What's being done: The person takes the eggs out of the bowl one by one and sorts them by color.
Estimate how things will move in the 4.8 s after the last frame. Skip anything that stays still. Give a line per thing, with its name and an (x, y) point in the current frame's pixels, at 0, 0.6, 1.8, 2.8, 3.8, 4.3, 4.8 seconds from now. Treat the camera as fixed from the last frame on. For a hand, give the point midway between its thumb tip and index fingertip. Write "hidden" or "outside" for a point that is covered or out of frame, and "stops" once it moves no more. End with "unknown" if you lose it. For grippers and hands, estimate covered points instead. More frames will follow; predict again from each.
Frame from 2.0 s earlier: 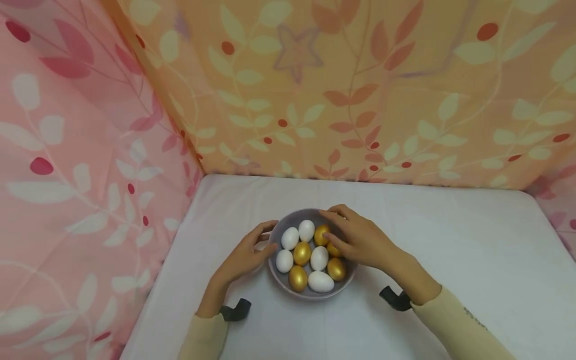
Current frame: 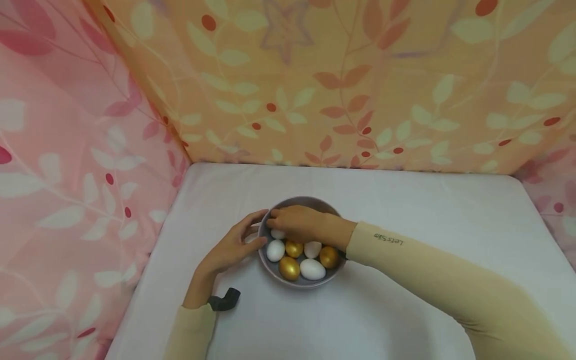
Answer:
white egg: (278, 232) (284, 233) (359, 205) (361, 218) stops
right hand: (275, 233) (282, 236) (358, 205) (359, 216) (358, 212) (357, 211) (334, 201)

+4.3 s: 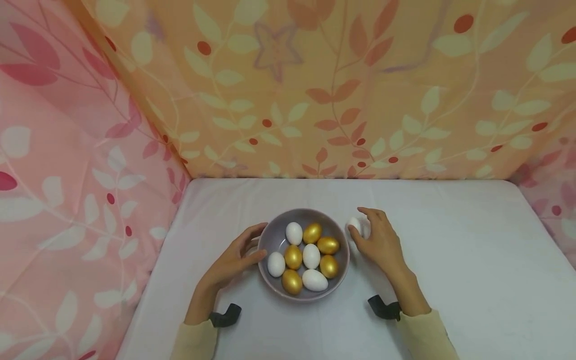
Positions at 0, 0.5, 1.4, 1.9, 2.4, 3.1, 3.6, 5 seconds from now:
white egg: (293, 233) (293, 233) (293, 231) (288, 231) (284, 234) (283, 230) (296, 218) (354, 212)
right hand: (355, 220) (330, 211) (291, 231) (285, 236) (280, 237) (280, 233) (291, 221) (353, 211)

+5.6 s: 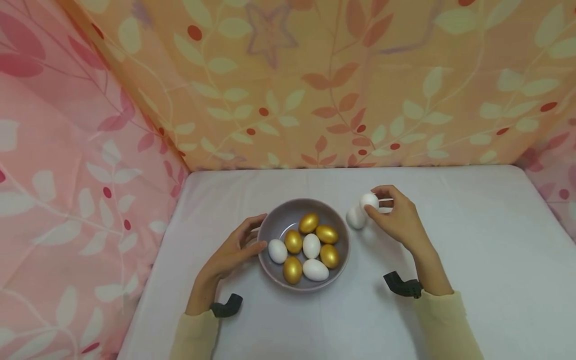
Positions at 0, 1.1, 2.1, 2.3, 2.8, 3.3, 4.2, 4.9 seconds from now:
white egg: (369, 203) (374, 216) hidden hidden (370, 217) stops
white egg: (311, 246) (311, 246) (311, 246) (311, 246) (311, 246) (305, 246) (299, 247) (315, 228)
right hand: (370, 201) (372, 212) (347, 204) (329, 210) (308, 236) (302, 251) (296, 255) (311, 231)

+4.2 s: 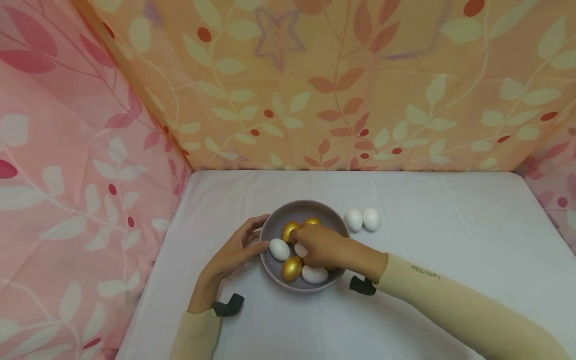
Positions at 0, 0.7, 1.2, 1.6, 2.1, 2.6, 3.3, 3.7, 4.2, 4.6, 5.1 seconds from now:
white egg: (301, 248) (318, 229) (332, 228) (352, 219) (375, 214) (387, 214) (391, 221) stops
right hand: (298, 255) (313, 233) (330, 229) (352, 220) (373, 211) (385, 212) (390, 218) (387, 219) (388, 215) (381, 209) (331, 219)

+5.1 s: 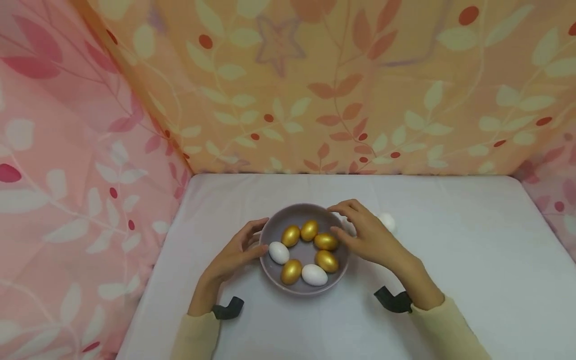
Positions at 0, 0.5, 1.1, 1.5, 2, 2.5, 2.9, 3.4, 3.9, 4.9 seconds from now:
white egg: (279, 253) (279, 253) (278, 250) (276, 252) (277, 252) (291, 241) (303, 236) (319, 230) (354, 217) (385, 213)
right hand: (330, 222) (289, 240) (271, 252) (274, 255) (275, 254) (286, 246) (298, 238) (316, 233) (355, 220) (385, 213)

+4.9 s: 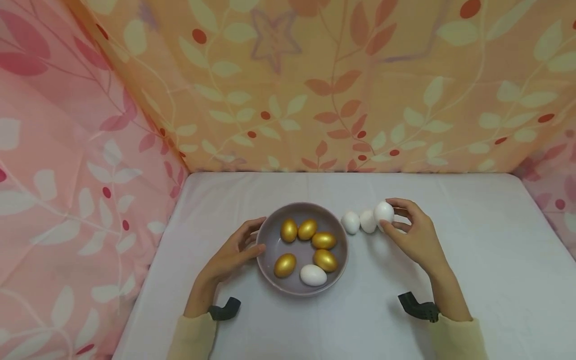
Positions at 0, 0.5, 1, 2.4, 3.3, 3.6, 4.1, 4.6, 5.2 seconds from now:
white egg: (383, 213) (400, 214) (405, 219) (402, 219) (407, 219) stops
right hand: (383, 213) (400, 212) (406, 216) (402, 216) (356, 221) (334, 227) (304, 247) (302, 271) (307, 281)

